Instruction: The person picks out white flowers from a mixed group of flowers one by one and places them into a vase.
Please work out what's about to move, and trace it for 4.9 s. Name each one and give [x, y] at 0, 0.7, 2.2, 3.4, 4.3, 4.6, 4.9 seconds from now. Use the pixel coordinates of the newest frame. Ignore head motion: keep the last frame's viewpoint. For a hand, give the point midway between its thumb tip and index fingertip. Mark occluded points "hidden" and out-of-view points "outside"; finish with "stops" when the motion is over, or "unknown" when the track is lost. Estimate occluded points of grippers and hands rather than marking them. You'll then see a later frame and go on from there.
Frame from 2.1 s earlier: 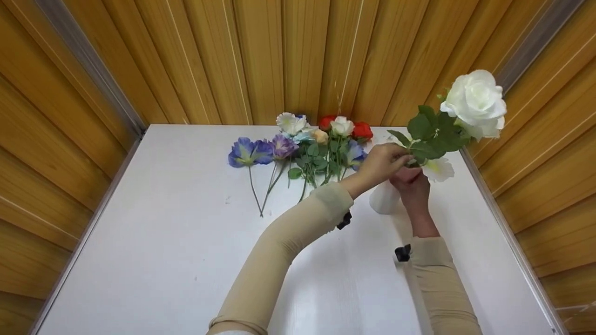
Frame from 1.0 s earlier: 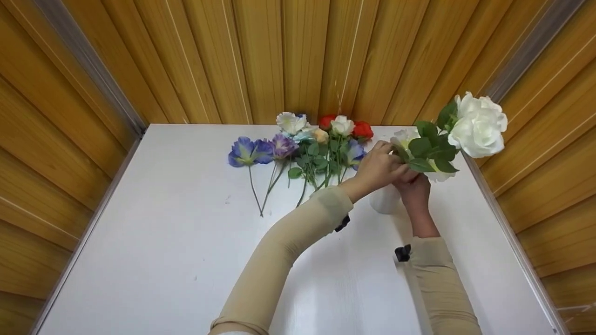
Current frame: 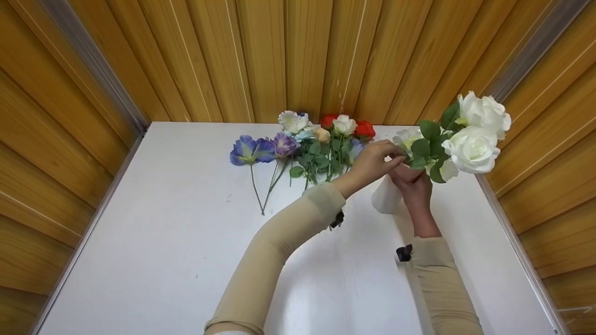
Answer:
white rose with leafy stem: [345, 127] [345, 127] [345, 127] [345, 127] [346, 116] [347, 110] [353, 99]
left hand: [409, 160] [379, 140] [345, 169] [349, 178] [346, 167] [347, 163] [348, 157]

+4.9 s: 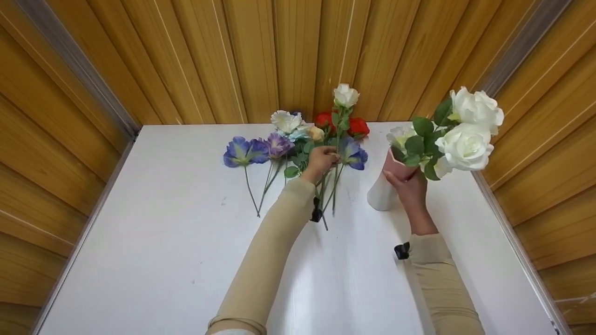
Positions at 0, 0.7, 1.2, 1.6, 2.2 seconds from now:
white rose with leafy stem: [345, 98] [353, 71] [361, 52] [400, 18] [443, 5]
left hand: [342, 155] [343, 137] [346, 124] [366, 103] [401, 94]

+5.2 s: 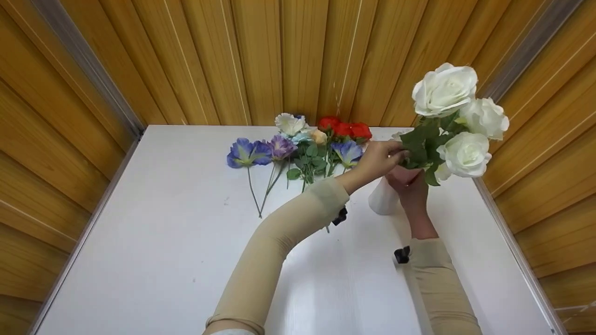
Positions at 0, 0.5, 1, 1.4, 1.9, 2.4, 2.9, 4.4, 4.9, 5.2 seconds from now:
white rose with leafy stem: [444, 92] [448, 110] [447, 118] [451, 126] [454, 130] [450, 136] stops
left hand: [413, 155] [407, 162] [410, 162] [413, 160] [420, 163] [416, 167] [403, 155] [294, 163] stops

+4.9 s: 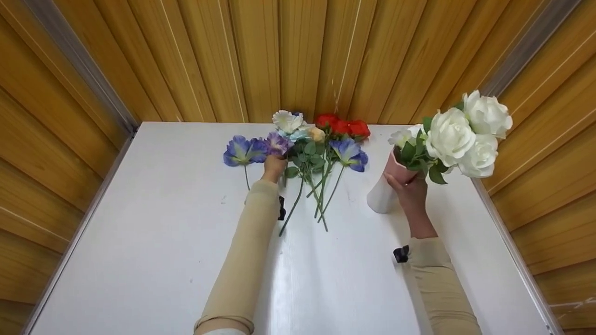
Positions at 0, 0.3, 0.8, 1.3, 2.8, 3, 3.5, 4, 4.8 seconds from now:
white iris with yellow streaks: [288, 121] [288, 121] [286, 120] [285, 118] [363, 70] [376, 68] [415, 73] [428, 102] [422, 120]
left hand: [292, 164] [292, 165] [293, 164] [290, 160] [355, 129] [370, 127] [403, 129] [408, 148] [414, 155]

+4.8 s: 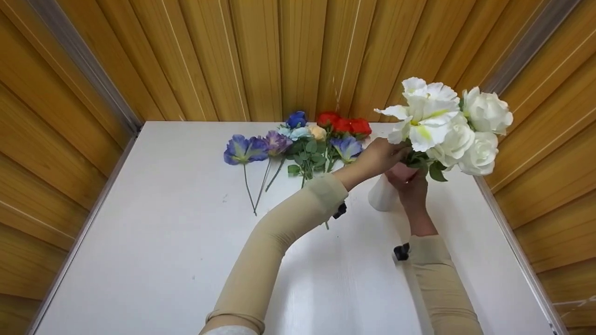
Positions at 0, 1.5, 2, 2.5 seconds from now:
white iris with yellow streaks: [419, 116] [405, 142] [404, 145] [402, 147]
left hand: [415, 153] [397, 157] unknown

